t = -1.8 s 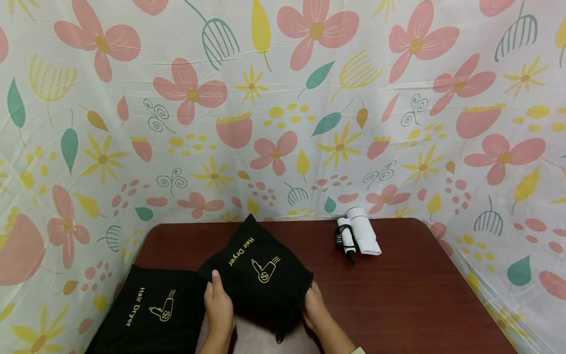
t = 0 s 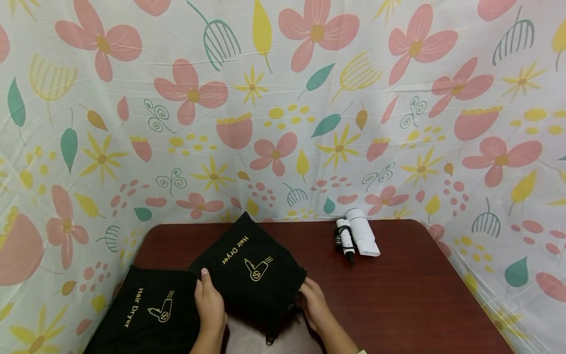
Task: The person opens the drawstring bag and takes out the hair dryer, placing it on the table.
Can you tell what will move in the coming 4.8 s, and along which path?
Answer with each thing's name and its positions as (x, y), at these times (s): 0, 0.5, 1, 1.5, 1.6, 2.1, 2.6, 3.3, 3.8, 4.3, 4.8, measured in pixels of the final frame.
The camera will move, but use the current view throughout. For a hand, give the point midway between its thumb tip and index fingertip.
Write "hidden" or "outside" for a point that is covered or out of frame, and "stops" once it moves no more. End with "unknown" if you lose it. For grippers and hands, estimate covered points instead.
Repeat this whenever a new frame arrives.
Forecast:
black drawstring hair dryer bag: (250, 272) (249, 272) (247, 271) (246, 271) (246, 271) (244, 270) (243, 270) (241, 270) stops
left hand: (217, 270) (217, 270) (213, 269) (211, 268) (210, 267) (205, 266) (202, 266) (194, 269) (192, 271) (192, 271) (191, 265)

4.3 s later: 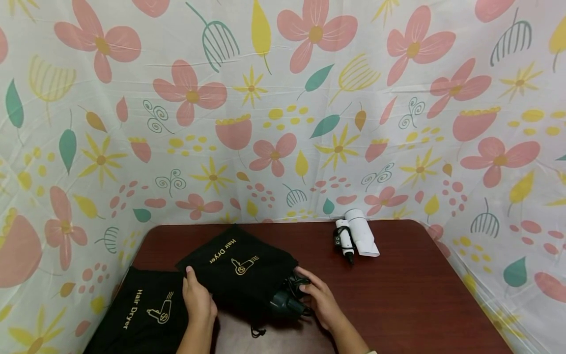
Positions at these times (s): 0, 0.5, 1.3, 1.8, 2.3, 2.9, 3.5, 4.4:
black drawstring hair dryer bag: (239, 272) (237, 273) (235, 275) (235, 277) (235, 276) (233, 275) (226, 269) (221, 265)
dark green hair dryer: (287, 302) (287, 302) (286, 304) (285, 309) (282, 317) (281, 316) (281, 308) (286, 295)
left hand: (191, 272) (191, 266) (188, 261) (186, 260) (190, 258) (188, 262) (185, 263) (179, 258)
right hand: (307, 276) (307, 278) (308, 283) (310, 286) (309, 290) (307, 284) (310, 286) (317, 281)

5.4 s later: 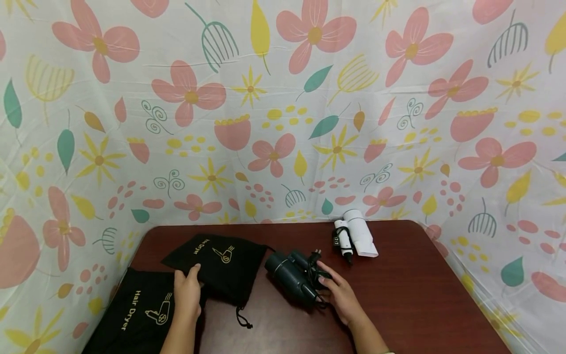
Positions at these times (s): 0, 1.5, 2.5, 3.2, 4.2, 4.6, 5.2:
black drawstring hair dryer bag: (220, 265) (209, 264) (197, 258) (190, 253) (180, 250) stops
dark green hair dryer: (294, 277) (306, 265) (305, 255) (306, 248) stops
left hand: (200, 258) (193, 265) (180, 258) (171, 255) (157, 260) (146, 270) (190, 270)
right hand: (327, 270) (336, 263) (333, 260) (333, 253) stops

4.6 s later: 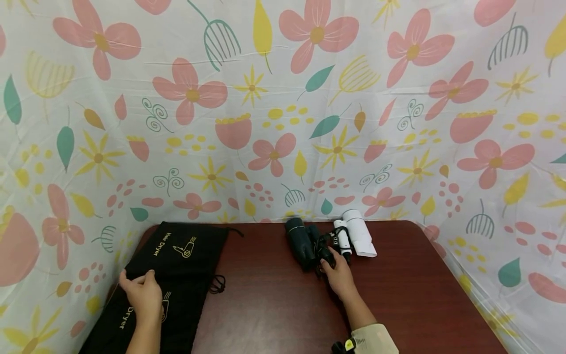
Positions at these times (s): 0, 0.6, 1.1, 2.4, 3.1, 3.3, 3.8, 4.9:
left hand: (145, 269) (189, 269) (203, 267) stops

